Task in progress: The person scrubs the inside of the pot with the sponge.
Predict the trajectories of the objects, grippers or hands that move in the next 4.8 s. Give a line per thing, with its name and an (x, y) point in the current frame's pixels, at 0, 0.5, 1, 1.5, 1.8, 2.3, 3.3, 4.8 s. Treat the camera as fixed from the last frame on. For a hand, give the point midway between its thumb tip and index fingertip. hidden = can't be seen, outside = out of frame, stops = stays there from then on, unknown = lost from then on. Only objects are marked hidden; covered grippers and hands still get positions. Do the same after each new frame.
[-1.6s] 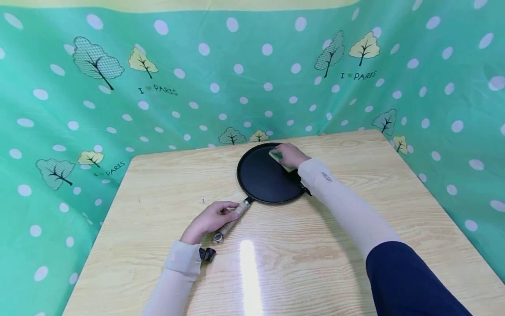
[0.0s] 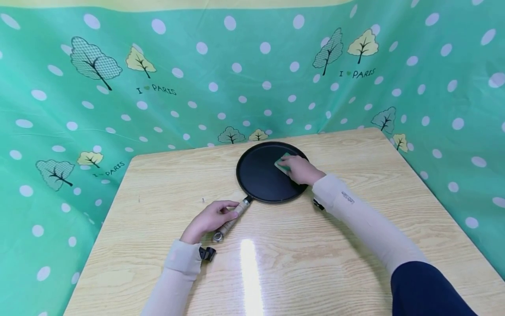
green sponge: (284, 165) (283, 168) (281, 172) (277, 175) (274, 177) (267, 179) (259, 179) (248, 178)
right hand: (279, 167) (278, 172) (276, 177) (272, 180) (268, 183) (260, 185) (252, 186) (240, 180)

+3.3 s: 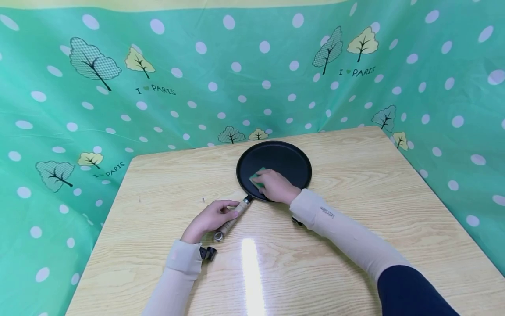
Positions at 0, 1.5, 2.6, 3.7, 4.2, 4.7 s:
green sponge: (260, 178) (248, 177) (248, 172) (250, 168) (252, 165) (258, 158)
right hand: (252, 185) (240, 180) (238, 169) (240, 163) (242, 161) (250, 154)

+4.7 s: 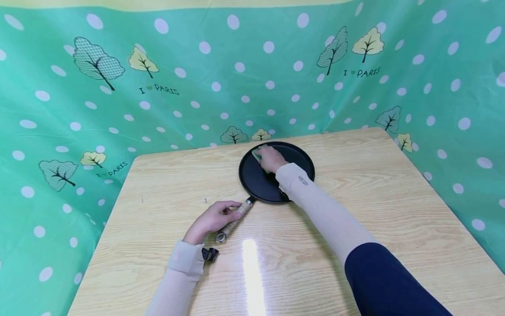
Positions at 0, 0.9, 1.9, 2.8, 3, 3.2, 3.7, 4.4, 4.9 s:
green sponge: (260, 159) (274, 158) (283, 159) (288, 160) (289, 160) (290, 162) (289, 165) (287, 170) (284, 174)
right hand: (253, 154) (267, 153) (276, 154) (282, 156) (283, 157) (283, 159) (284, 165) (282, 174) (279, 177)

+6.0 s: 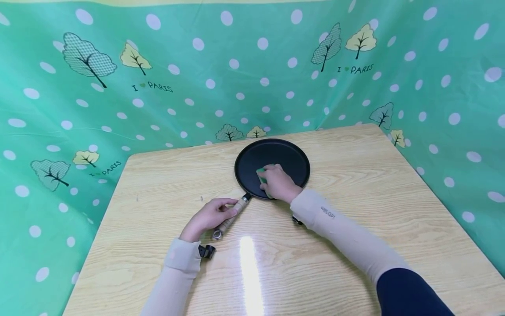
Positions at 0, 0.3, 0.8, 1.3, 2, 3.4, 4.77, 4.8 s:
green sponge: (264, 178) (259, 177) (252, 176) (246, 175) (244, 172) (252, 158) (277, 155) (278, 155)
right hand: (255, 179) (249, 178) (242, 176) (236, 173) (234, 169) (244, 157) (270, 150) (270, 150)

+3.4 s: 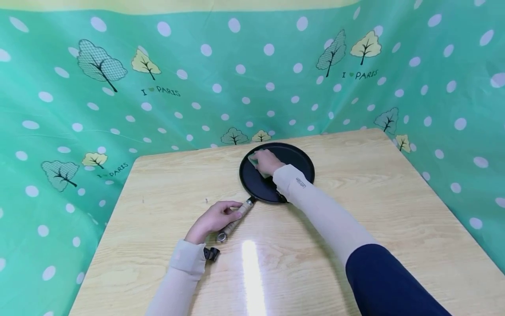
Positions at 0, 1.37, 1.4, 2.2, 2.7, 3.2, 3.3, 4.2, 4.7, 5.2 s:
green sponge: (256, 162) (282, 158) (283, 158) (290, 162) (290, 165) (289, 168) (287, 170) (279, 176) (271, 178) (263, 180)
right hand: (249, 160) (274, 154) (275, 154) (284, 158) (285, 163) (283, 171) (282, 173) (272, 181) (263, 184) (256, 186)

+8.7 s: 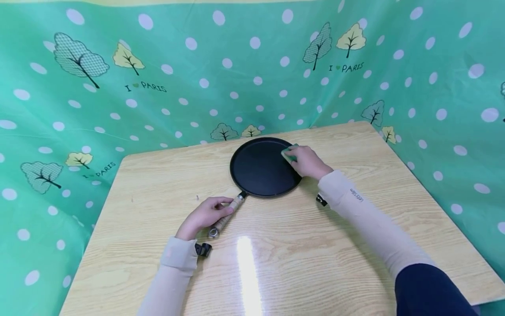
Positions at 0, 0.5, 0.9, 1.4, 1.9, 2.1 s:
green sponge: (290, 154) (310, 153) (315, 157) stops
right hand: (286, 156) (304, 153) (310, 155) stops

